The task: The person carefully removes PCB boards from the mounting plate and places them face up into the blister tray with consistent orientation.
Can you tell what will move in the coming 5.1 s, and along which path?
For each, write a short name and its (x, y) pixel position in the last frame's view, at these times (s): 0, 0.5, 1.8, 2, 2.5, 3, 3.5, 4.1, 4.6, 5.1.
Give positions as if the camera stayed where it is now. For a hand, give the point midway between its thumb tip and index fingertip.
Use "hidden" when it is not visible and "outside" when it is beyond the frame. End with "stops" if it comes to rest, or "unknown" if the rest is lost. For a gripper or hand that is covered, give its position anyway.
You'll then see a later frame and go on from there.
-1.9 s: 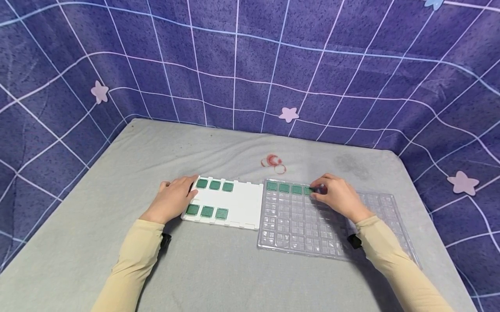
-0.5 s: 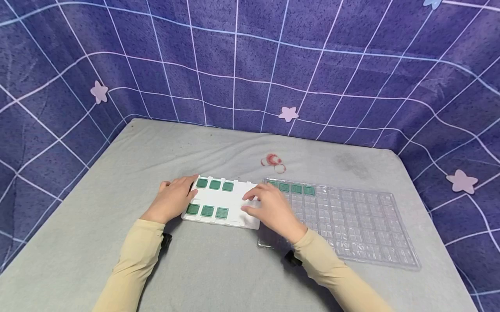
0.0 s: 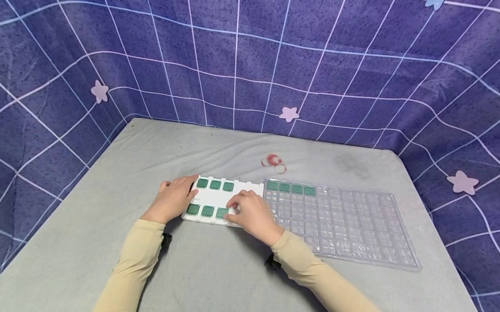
small green square PCB: (222, 213) (222, 213) (222, 212) (223, 211) (227, 209) (237, 205) (256, 197) (283, 190) (307, 186) (318, 188)
right hand: (221, 213) (220, 214) (219, 213) (220, 213) (224, 211) (234, 207) (253, 198) (280, 192) (303, 187) (316, 188)

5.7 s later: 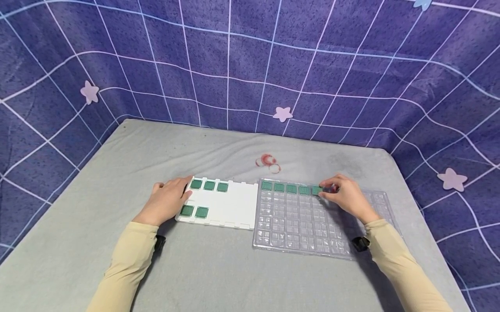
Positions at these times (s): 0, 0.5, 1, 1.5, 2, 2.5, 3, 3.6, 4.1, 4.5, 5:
right hand: (315, 190) (314, 190) (314, 189) (313, 189) (304, 187) (287, 184) (261, 183) (233, 184) (221, 187) stops

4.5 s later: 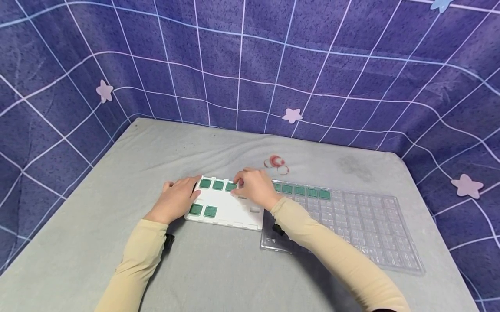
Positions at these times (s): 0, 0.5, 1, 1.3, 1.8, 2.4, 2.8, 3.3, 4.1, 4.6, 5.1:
small green square PCB: (231, 186) (231, 186) (231, 186) (231, 187) (232, 187) (237, 186) (246, 187) (263, 187) (274, 195) stops
right hand: (228, 188) (228, 188) (227, 187) (228, 187) (229, 187) (234, 187) (243, 187) (259, 188) (271, 195) stops

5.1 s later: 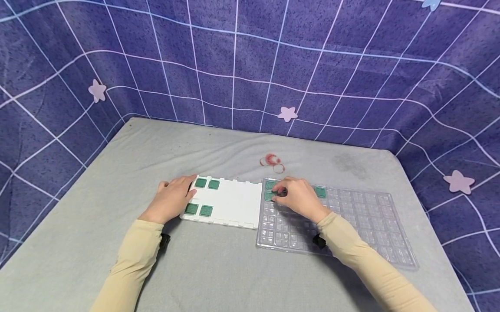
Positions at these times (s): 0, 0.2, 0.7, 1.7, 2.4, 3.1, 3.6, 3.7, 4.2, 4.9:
right hand: (267, 195) (267, 195) (268, 195) (250, 193) (218, 183) (211, 186) stops

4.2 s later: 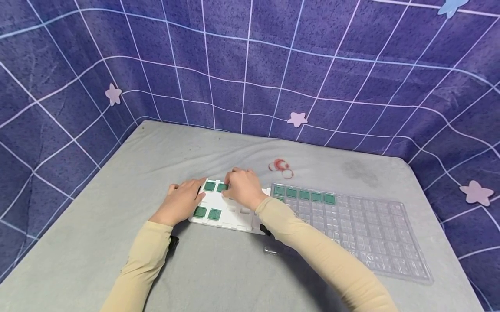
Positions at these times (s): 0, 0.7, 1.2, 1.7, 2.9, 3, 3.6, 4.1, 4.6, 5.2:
small green square PCB: (223, 188) (222, 188) (222, 187) (226, 188) (257, 195) (261, 196) (286, 201) (291, 203) stops
right hand: (219, 189) (218, 188) (218, 188) (222, 189) (254, 195) (258, 196) (283, 200) (289, 204) stops

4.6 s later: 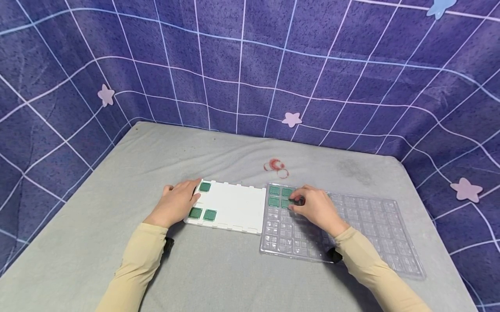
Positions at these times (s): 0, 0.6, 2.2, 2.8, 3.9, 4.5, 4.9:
right hand: (284, 204) (283, 203) (238, 207) (212, 214) stops

